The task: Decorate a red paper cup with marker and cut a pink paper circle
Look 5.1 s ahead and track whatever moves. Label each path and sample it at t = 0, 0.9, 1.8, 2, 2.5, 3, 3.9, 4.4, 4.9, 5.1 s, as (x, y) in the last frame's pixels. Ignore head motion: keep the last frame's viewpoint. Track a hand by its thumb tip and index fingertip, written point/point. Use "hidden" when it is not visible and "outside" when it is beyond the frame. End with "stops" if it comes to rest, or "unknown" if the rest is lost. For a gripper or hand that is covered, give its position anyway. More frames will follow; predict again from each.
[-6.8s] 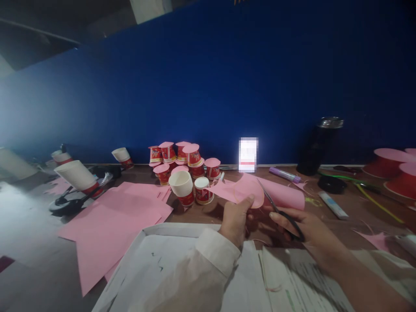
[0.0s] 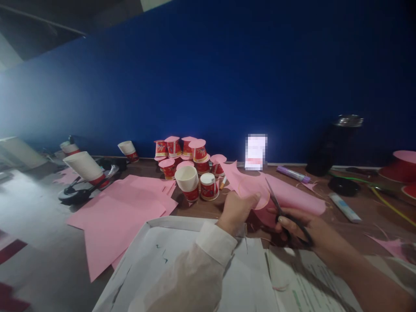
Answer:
pink paper sheet with curved cutouts: (265, 189) (277, 190) (277, 190) (277, 190) (272, 191) (268, 192) (262, 193) stops
right hand: (274, 215)/(278, 230) (276, 212)/(274, 220) (276, 213)/(279, 226) (276, 213)/(280, 227) (275, 217)/(281, 225) (273, 218)/(280, 225) (279, 214)/(271, 211) stops

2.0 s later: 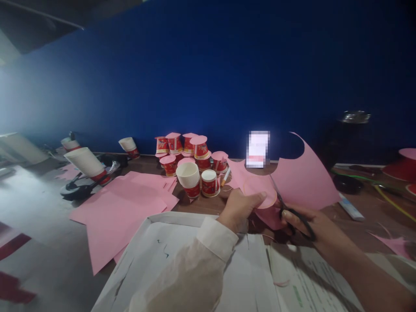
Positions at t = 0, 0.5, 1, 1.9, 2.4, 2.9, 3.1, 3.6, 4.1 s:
pink paper sheet with curved cutouts: (280, 187) (275, 188) (270, 189) (265, 190) stops
right hand: (278, 210)/(282, 224) (278, 214)/(283, 222) (276, 215)/(282, 222) (281, 211)/(273, 208) (281, 213)/(273, 207) (281, 210)/(272, 207) (281, 210)/(272, 206) (281, 211)/(273, 208) (278, 212)/(270, 209)

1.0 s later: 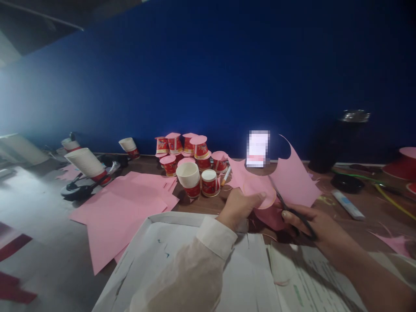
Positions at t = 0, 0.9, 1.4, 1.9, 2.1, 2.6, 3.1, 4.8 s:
right hand: (276, 214)/(282, 222) (281, 210)/(273, 207) (281, 212)/(273, 207) (281, 210)/(272, 206) (281, 209)/(272, 206) (281, 211)/(273, 208) (278, 211)/(270, 209) (283, 210)/(272, 206)

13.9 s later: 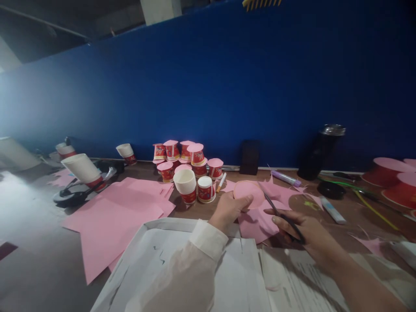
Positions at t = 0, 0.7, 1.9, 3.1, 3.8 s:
right hand: (270, 214)/(265, 213) (271, 215)/(267, 214) (272, 215)/(272, 224) unknown

